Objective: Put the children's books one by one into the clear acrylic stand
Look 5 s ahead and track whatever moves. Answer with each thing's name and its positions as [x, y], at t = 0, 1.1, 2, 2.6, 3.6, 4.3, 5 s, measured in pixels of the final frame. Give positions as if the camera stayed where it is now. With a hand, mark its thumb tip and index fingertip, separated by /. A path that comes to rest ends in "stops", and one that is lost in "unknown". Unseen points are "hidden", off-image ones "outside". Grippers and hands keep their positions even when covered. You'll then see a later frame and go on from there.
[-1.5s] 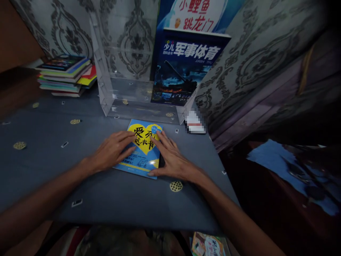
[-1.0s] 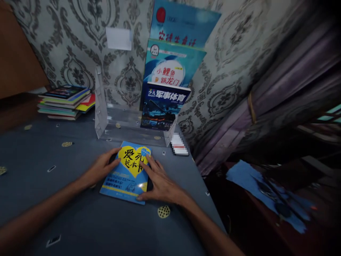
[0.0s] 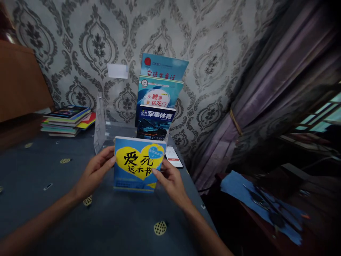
blue book with yellow heart: [138, 166] [160, 120] [159, 118] [154, 124] stops
left hand: [118, 156]/[124, 149] [138, 124]/[140, 114] [141, 122]/[142, 120] [139, 129]/[136, 127] stops
right hand: [151, 169]/[148, 163] [170, 125]/[168, 120] [168, 124]/[168, 121] [167, 127]/[165, 121] [166, 129]/[164, 122] [165, 129]/[164, 123] [166, 130]/[164, 129]

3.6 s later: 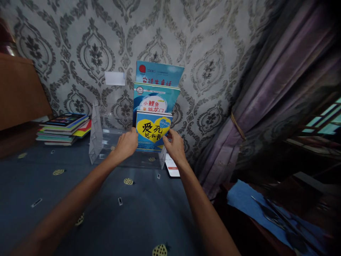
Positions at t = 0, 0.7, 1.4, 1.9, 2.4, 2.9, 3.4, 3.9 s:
left hand: [134, 135]/[134, 135] [134, 135]/[134, 135] [134, 137]/[135, 136] [133, 136]/[135, 136] [132, 137]/[134, 135] [116, 142]/[121, 137] [73, 128]/[67, 121] [67, 135]/[60, 129]
right hand: [163, 136]/[161, 130] [162, 137]/[162, 130] [163, 137]/[162, 137] [163, 138]/[162, 137] [164, 139]/[162, 139] [163, 147]/[165, 136] [132, 199]/[122, 198] [133, 196]/[124, 197]

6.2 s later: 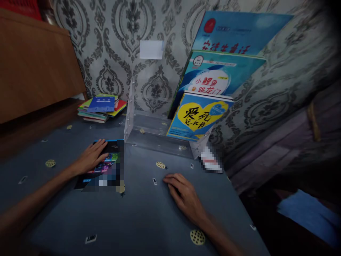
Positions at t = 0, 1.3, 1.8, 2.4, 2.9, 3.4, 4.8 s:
dark blue book with Earth cover: [104, 165] [163, 206] [167, 210] [167, 194] [166, 194] [163, 218] [158, 197]
left hand: [107, 153]/[107, 143] [158, 183]/[162, 171] [169, 234]/[175, 202] [175, 241]/[180, 218] [153, 178]/[159, 170] [156, 204]/[164, 189] [151, 171]/[151, 167]
right hand: [170, 183]/[160, 181] [175, 187]/[168, 180] [183, 185]/[176, 180] [182, 186]/[175, 179] [177, 194]/[170, 184] outside/[168, 235] [180, 175]/[182, 171]

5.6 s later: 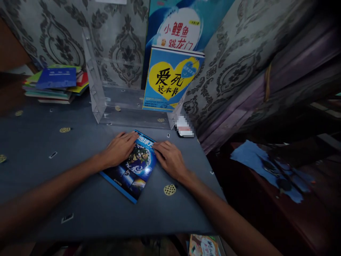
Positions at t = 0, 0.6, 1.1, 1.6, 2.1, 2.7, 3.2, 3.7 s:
dark blue book with Earth cover: [133, 164] [127, 163] [127, 156] [127, 157] [130, 159] [132, 156] stops
left hand: [134, 144]/[139, 137] [146, 156]/[142, 152] [147, 162]/[144, 162] [149, 164]/[145, 163] [151, 164]/[147, 150] [141, 184]/[147, 170] [141, 182]/[143, 176] [146, 180]/[144, 177]
right hand: [153, 151]/[148, 149] [162, 146]/[156, 144] [165, 143]/[160, 142] [160, 150]/[154, 148] [155, 149]/[148, 140] [147, 149]/[146, 138] [146, 171]/[145, 145] [146, 189]/[143, 148]

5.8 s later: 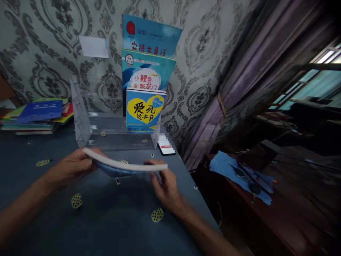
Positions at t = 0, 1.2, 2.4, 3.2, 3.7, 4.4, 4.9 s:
dark blue book with Earth cover: [124, 169] [142, 119] [142, 128] stops
right hand: [151, 173]/[144, 163] [155, 128]/[153, 122] [157, 129]/[158, 123] [158, 126]/[157, 124] [159, 125]/[157, 124] [161, 122]/[160, 121] [159, 122]/[158, 125]

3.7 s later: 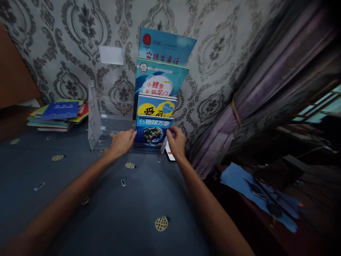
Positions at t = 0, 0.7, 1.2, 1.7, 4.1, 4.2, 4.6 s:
thin royal-blue booklet: [61, 110] [61, 110] [61, 110] [61, 110] [59, 188] [67, 187] [84, 186]
left hand: [135, 132]/[133, 136] [135, 132]/[134, 135] [134, 130]/[134, 135] [136, 132]/[134, 135] [114, 186]/[123, 182] unknown
right hand: [168, 130]/[166, 129] [171, 128]/[169, 127] [168, 128]/[167, 130] [170, 127]/[168, 129] [142, 179]/[136, 179] [143, 179]/[137, 178] [140, 182]/[133, 182]

